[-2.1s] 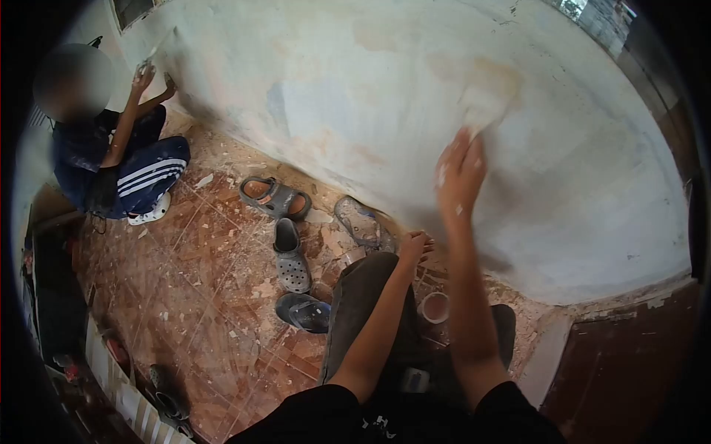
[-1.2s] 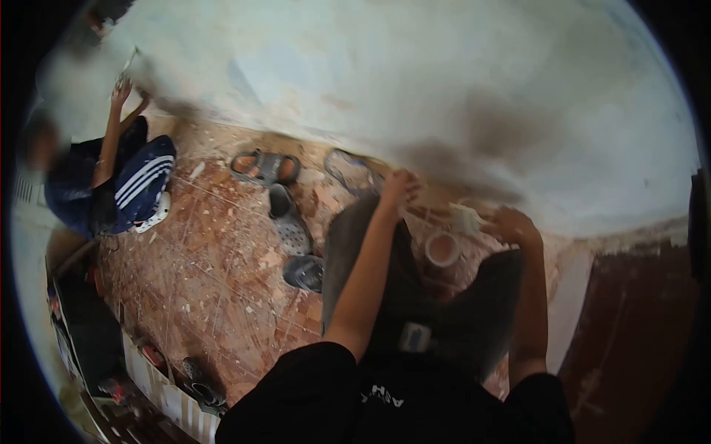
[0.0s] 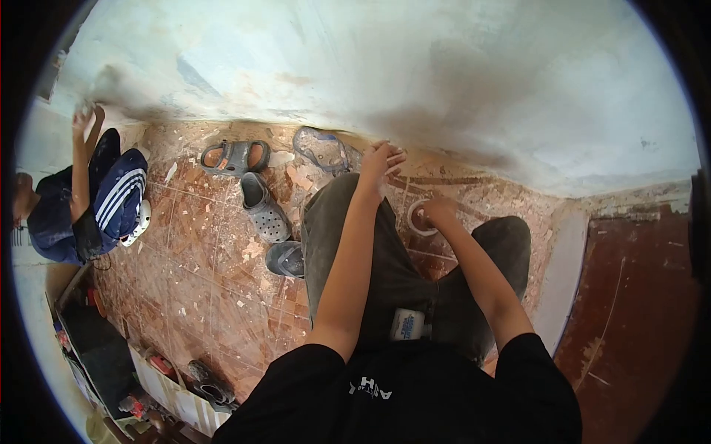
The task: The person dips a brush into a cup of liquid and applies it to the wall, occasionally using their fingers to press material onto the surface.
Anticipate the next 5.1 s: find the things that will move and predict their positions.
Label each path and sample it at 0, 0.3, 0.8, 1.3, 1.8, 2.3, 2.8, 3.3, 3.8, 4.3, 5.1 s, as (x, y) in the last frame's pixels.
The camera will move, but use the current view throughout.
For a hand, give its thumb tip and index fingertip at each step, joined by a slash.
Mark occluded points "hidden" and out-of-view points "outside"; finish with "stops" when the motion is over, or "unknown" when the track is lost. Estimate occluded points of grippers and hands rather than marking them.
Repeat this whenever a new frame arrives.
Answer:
wide paintbrush with red-tipped handle: (427, 216) (439, 215) (461, 201) (401, 101) outside (290, 12) (290, 121) (280, 104) (268, 91) (284, 114) (293, 131)
left hand: (389, 141)/(390, 142) (387, 141)/(388, 143) (362, 134)/(369, 126) (269, 234)/(285, 196) (229, 380)/(213, 334) (194, 275)/(187, 232) (229, 301)/(217, 282) (222, 302)/(210, 280) (226, 299)/(214, 281) (231, 303)/(218, 285) (227, 302)/(214, 281)
right hand: (430, 218)/(432, 213) (450, 223)/(455, 212) (473, 220)/(475, 231) (397, 137)/(392, 120) (268, 30)/(273, 36) (272, 38)/(279, 46) (275, 133)/(279, 140) (270, 117)/(277, 123) (260, 111)/(267, 119) (282, 133)/(288, 141) (290, 142)/(294, 152)

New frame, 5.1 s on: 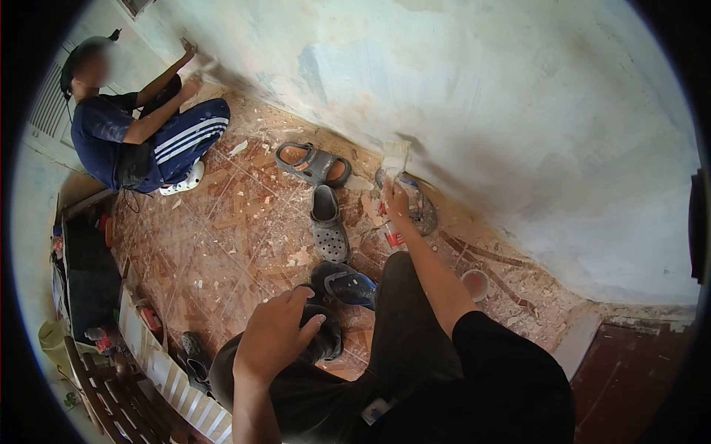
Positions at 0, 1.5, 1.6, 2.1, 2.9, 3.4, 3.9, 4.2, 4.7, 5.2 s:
wide paintbrush with red-tipped handle: (392, 169) (372, 143) (375, 175) (355, 107) (352, 106) (372, 159) (498, 270) (474, 285) (472, 285) (486, 288)
left hand: (319, 319)/(308, 294) (309, 324)/(297, 301) (309, 323)/(296, 299) (309, 321)/(298, 296) (309, 325)/(299, 299) (311, 332)/(299, 308) (297, 351)/(290, 329) (305, 353)/(297, 330) (314, 346)/(305, 323) unknown
right hand: (387, 178)/(385, 188) (368, 148)/(362, 156) (366, 174)/(362, 178) (348, 120)/(343, 127) (347, 118)/(341, 128) (373, 162)/(367, 174) (502, 266)/(510, 276) (477, 284)/(481, 280) (479, 286)/(481, 281) (490, 294)/(496, 288)

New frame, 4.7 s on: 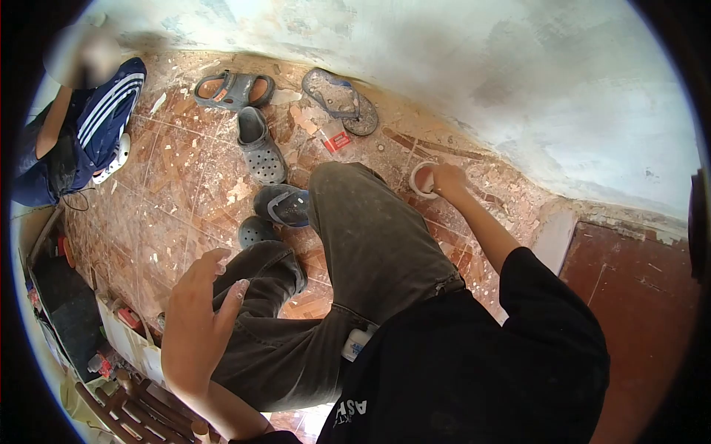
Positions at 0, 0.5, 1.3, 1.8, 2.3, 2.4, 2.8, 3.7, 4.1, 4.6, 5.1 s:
wide paintbrush with red-tipped handle: (430, 181) (447, 182) (448, 163) (288, 47) (287, 52) (287, 66) (258, 22) (286, 26) (276, 21) (276, 16) (296, 62)
right hand: (438, 181)/(440, 176) (452, 188)/(458, 181) (457, 177)/(449, 188) (288, 61)/(282, 68) (279, 64)/(277, 68) (279, 75)/(277, 80) (246, 35)/(243, 42) (274, 44)/(276, 45) (265, 45)/(264, 47) (268, 38)/(268, 44) (286, 62)/(282, 72)

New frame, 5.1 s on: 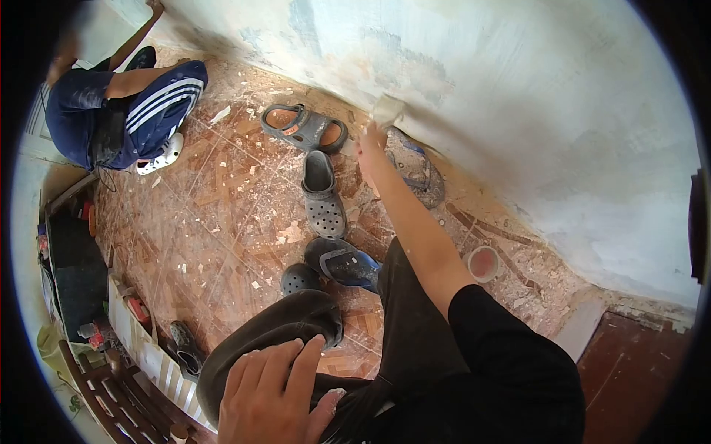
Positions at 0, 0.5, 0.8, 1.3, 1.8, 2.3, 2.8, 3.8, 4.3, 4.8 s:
wide paintbrush with red-tipped handle: (381, 120) (397, 86) (386, 134) (378, 61) (350, 95) (364, 105) (335, 61) (357, 91) (439, 143) (499, 263)
right hand: (371, 118)/(365, 127) (387, 98)/(383, 104) (381, 136)/(374, 146) (364, 82)/(367, 90) (336, 96)/(333, 103) (352, 115)/(355, 114) (331, 82)/(336, 84) (348, 102)/(350, 107) (455, 161)/(457, 177) (506, 263)/(513, 265)

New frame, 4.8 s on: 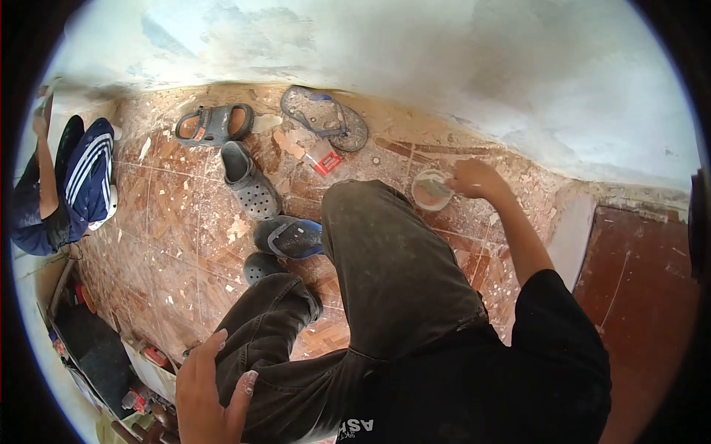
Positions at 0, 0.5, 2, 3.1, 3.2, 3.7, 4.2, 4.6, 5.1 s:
wide paintbrush with red-tipped handle: (442, 185) (440, 182) (427, 183) (459, 198) (458, 201) (430, 150) (224, 82) (240, 91) (191, 66)
left hand: (244, 378)/(223, 342) (249, 379)/(229, 344) (252, 379)/(231, 342) (246, 375)/(225, 339) (244, 375)/(223, 340) (241, 398)/(211, 364) (215, 406)/(189, 375) (205, 405)/(174, 368) (204, 402)/(171, 363)
right hand: (449, 182)/(461, 182) (452, 180)/(456, 176) (432, 180)/(433, 179) (469, 216)/(467, 212) (467, 216)/(464, 214) (431, 171)/(425, 165) (226, 97)/(230, 96) (230, 105)/(235, 101) (185, 86)/(192, 83)

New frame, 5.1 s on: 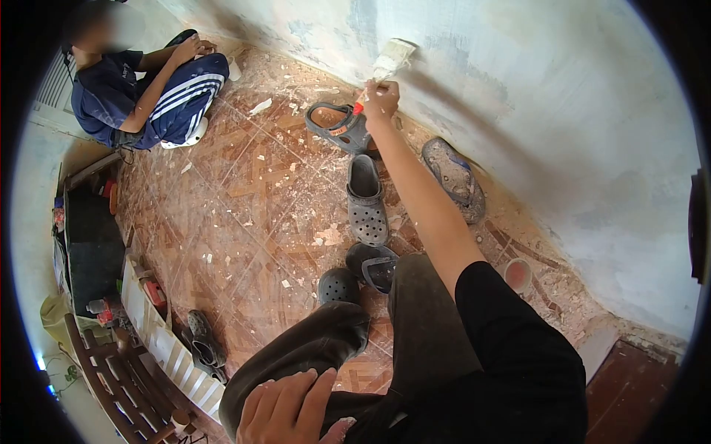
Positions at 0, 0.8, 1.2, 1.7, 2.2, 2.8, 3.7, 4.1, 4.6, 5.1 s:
wide paintbrush with red-tipped handle: (384, 69) (398, 79) (419, 117) (412, 59) (428, 141) (448, 111) (467, 136) (480, 118) (462, 153) (446, 155)
left hand: (339, 422)/(329, 377) (361, 429)/(349, 395) (375, 441)/(368, 413) outside/(389, 426) outside/(406, 428) (436, 439)/(432, 414) outside/(444, 424) outside/(438, 427) outside/(429, 428) outside/(421, 426)
right hand: (369, 82)/(376, 85) (389, 85)/(390, 88) (408, 124)/(414, 126) (402, 67)/(403, 73) (418, 138)/(419, 143) (435, 124)/(443, 127) (455, 144)/(456, 147) (470, 123)/(470, 126) (453, 156)/(454, 158) (443, 151)/(437, 155)

